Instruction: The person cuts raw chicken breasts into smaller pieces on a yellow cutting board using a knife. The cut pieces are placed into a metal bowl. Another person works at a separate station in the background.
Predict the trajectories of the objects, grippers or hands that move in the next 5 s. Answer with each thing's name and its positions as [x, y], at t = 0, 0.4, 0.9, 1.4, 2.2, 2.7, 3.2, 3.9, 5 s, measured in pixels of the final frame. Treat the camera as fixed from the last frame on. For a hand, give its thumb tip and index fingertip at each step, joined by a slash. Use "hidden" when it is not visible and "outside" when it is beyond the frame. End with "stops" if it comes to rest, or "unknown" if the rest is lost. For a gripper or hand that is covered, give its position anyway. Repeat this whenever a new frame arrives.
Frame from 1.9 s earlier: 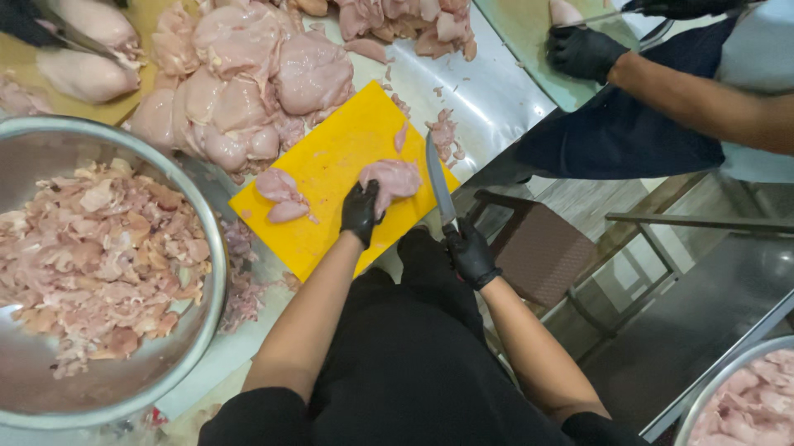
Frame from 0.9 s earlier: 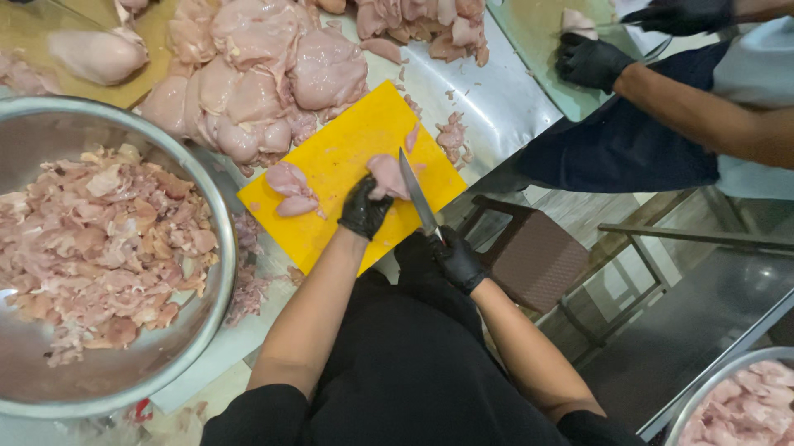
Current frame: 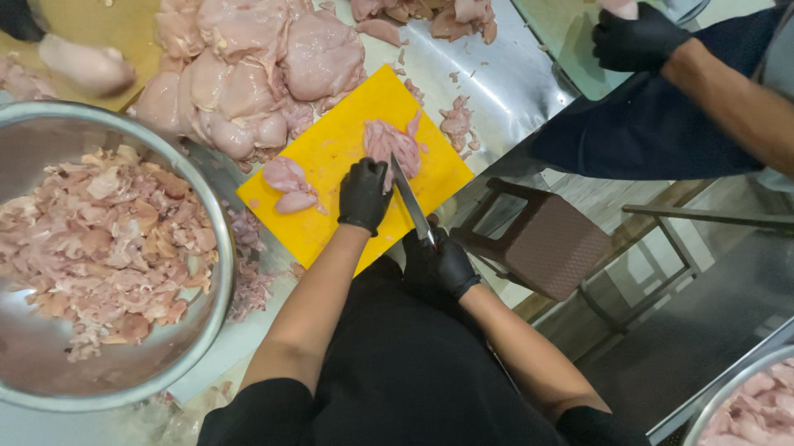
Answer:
kitchen knife: [416, 212] [407, 211] [379, 173] [407, 213] [357, 168] [430, 239] [472, 220] [432, 207] [421, 201]
small chicken breast piece: [392, 149] [388, 150] [381, 157] [377, 160] [381, 155] [381, 155] [384, 145] [402, 173] [402, 167]
left hand: [390, 182]/[385, 169] [390, 180]/[380, 173] [385, 182]/[375, 176] [335, 178]/[346, 185] [367, 177]/[355, 180] [316, 142]/[311, 129] [383, 141]/[378, 122] [393, 160]/[377, 161] [393, 149]/[372, 145]
right hand: [419, 240]/[422, 232] [409, 239]/[414, 235] [382, 204]/[395, 206] [421, 222]/[409, 239] [369, 194]/[381, 182] [444, 261]/[442, 248] [469, 248]/[473, 244] [444, 235]/[445, 228] [423, 229]/[421, 232]

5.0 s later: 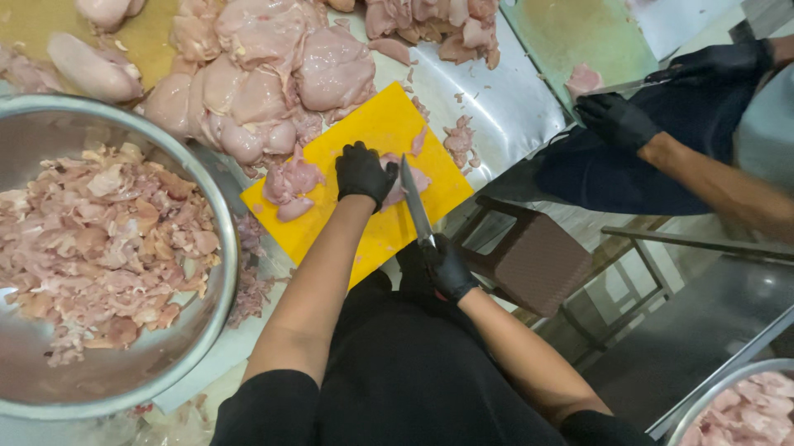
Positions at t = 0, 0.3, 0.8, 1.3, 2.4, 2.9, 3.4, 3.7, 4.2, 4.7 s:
kitchen knife: [419, 214] [454, 213] [411, 223] [387, 188] [408, 230] [382, 181] [411, 245] [439, 276] [438, 225] [455, 231]
small chicken breast piece: [402, 180] [405, 180] [394, 184] [398, 184] [392, 184] [390, 178] [394, 184] [393, 183] [397, 186] [399, 197]
left hand: [395, 163]/[374, 157] [410, 166]/[405, 148] [365, 179]/[359, 175] [379, 191]/[372, 189] [382, 189]/[371, 187] [381, 187]/[371, 185] [383, 179]/[369, 177] [372, 193]/[371, 176] [408, 173]/[407, 140] [408, 188]/[411, 185]
right hand: [421, 242]/[418, 244] [453, 243]/[450, 240] [419, 256]/[419, 251] [388, 217]/[394, 211] [415, 260]/[425, 232] [391, 209]/[402, 203] [417, 265]/[415, 233] [453, 301]/[453, 291] [442, 261]/[445, 247] [459, 259]/[457, 257]

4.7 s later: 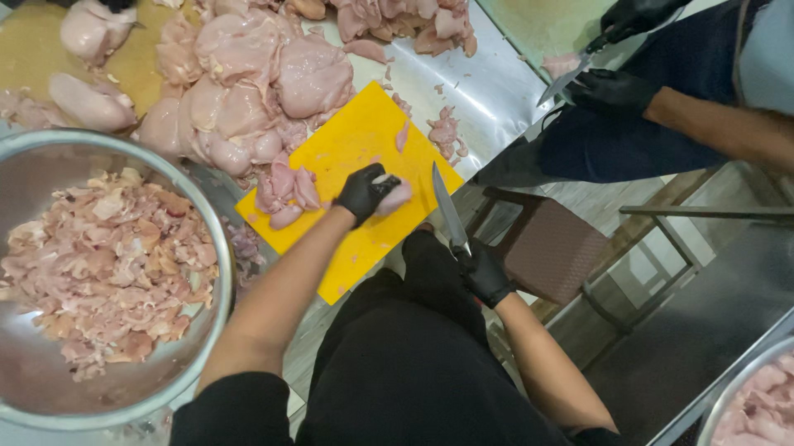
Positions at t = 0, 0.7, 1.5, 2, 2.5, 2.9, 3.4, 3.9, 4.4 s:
kitchen knife: [453, 223] [410, 212] [424, 254] [395, 222] [375, 199] [408, 229] [426, 247] [475, 234] [475, 225]
small chicken breast piece: [392, 195] [397, 179] [390, 181] [382, 178] [382, 178] [382, 178] [382, 178] [382, 178] [390, 184]
bunch of chicken slices: [287, 192] [287, 192] [287, 192] [287, 192] [287, 192] [287, 184] [314, 144] hidden hidden
chicken slice: hidden hidden hidden [359, 189] [366, 104] hidden hidden hidden hidden
left hand: [399, 184]/[403, 181] [386, 183]/[378, 183] [374, 171]/[365, 174] [361, 186]/[355, 180] [360, 111]/[353, 100] [334, 197]/[295, 167] [318, 103]/[307, 91] [352, 183]/[336, 162] [401, 179]/[398, 153]
right hand: [459, 250]/[458, 249] [409, 235]/[418, 226] [442, 275]/[440, 253] [406, 250]/[412, 235] [383, 222]/[394, 217] [418, 247]/[412, 227] [442, 273]/[435, 244] [477, 266]/[477, 273] [474, 256]/[474, 256]

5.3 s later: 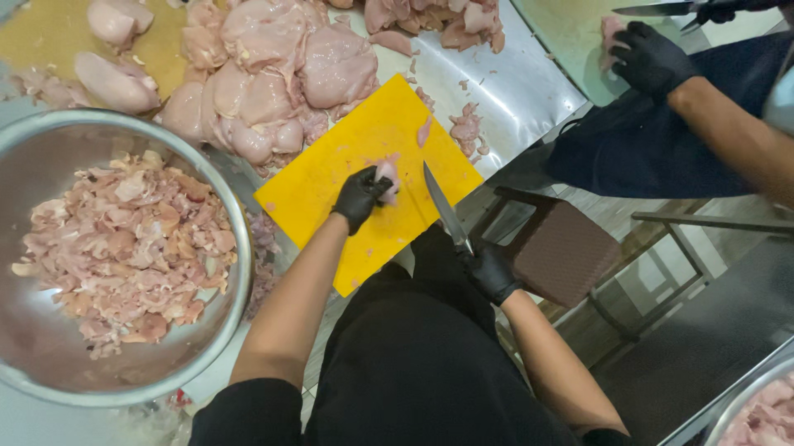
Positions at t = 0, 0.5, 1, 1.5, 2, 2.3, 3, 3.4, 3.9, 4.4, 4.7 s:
kitchen knife: [449, 218] [441, 222] [456, 204] [486, 213] [464, 206] [479, 206] [419, 217] [455, 170] [413, 212] [392, 201] [401, 207]
small chicken breast piece: [386, 178] [392, 185] [419, 166] hidden hidden hidden hidden hidden hidden hidden hidden
large chicken breast: [258, 131] [258, 131] [258, 131] [257, 104] [263, 114] [258, 112] [343, 140] [375, 145] [360, 157] stops
small chicken trimming: hidden hidden hidden hidden hidden hidden hidden hidden [375, 200] [355, 189] [332, 190]
left hand: [396, 174]/[398, 174] [378, 192]/[372, 189] [437, 160]/[416, 172] [284, 101]/[228, 106] [283, 114]/[241, 126] [272, 109]/[228, 115] [341, 143]/[321, 106] [383, 171]/[351, 126] [376, 196]/[379, 206] [375, 193]/[337, 175] [366, 183]/[368, 181]
right hand: [458, 250]/[463, 247] [447, 248]/[447, 244] [459, 234]/[462, 227] [488, 244]/[484, 242] [469, 231]/[469, 236] [482, 235]/[482, 237] [433, 236]/[433, 223] [454, 195]/[456, 192] [426, 234]/[438, 220] [401, 225]/[408, 209] [406, 222]/[419, 208]

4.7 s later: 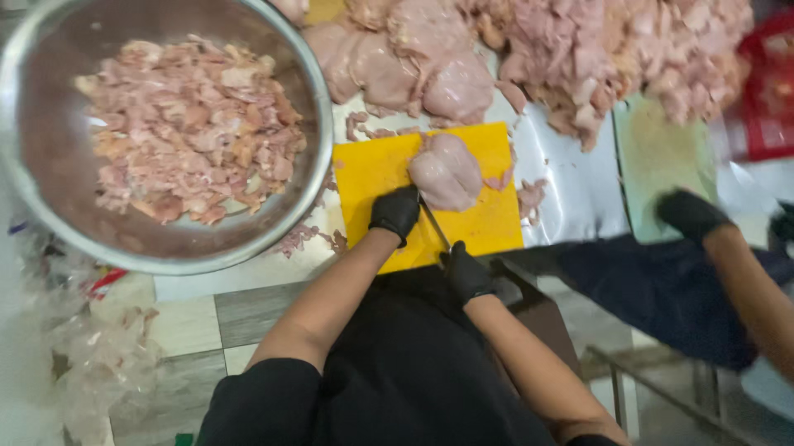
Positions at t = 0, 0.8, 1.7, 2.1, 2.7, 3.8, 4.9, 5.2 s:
kitchen knife: [438, 232] [445, 252] [470, 278] [453, 266] [453, 234] [388, 192] [489, 260] [456, 236]
large chicken breast: [445, 172] [445, 172] [412, 196] [396, 205] [443, 188] [431, 185] [442, 189] [434, 194]
small chicken trimming: [391, 184] [338, 154] hidden hidden hidden hidden hidden hidden
left hand: [419, 195]/[420, 194] [352, 153]/[344, 149] [411, 191]/[401, 163] [399, 189]/[391, 170] [411, 198]/[400, 192] [390, 213]/[388, 207] [438, 184]/[423, 162] [416, 199]/[396, 180]
right hand: [437, 246]/[452, 240] [454, 276]/[461, 270] [486, 304]/[478, 302] [464, 293]/[466, 290] [463, 280]/[460, 266] [395, 215]/[402, 214] [481, 291]/[478, 283] [464, 278]/[469, 264]

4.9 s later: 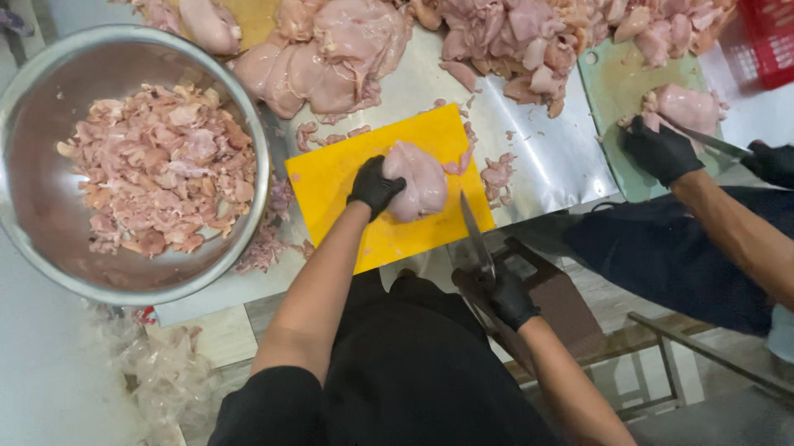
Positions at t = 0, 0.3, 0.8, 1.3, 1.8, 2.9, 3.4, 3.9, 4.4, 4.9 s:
kitchen knife: [479, 244] [438, 226] [418, 214] [420, 211] [428, 220] [442, 237] [452, 237] [415, 211] [390, 175] [395, 177]
large chicken breast: [414, 181] [406, 188] [412, 188] [409, 188] [416, 199] [416, 186] [406, 183] [400, 186] [394, 192] [369, 224]
left hand: [410, 177]/[394, 157] [390, 195]/[367, 180] [420, 220]/[404, 189] [422, 222]/[403, 189] [452, 165]/[454, 112] [429, 223]/[413, 194] [391, 226]/[398, 204] [390, 188]/[372, 177] [395, 184]/[384, 182] [370, 211]/[370, 208]
right hand: [473, 277]/[471, 269] [452, 267]/[456, 252] [415, 249]/[437, 237] [429, 236]/[440, 231] [424, 224]/[442, 223] [447, 258]/[458, 253] [447, 267]/[465, 254] [424, 237]/[433, 236] [404, 195]/[410, 193] [402, 193]/[416, 180]

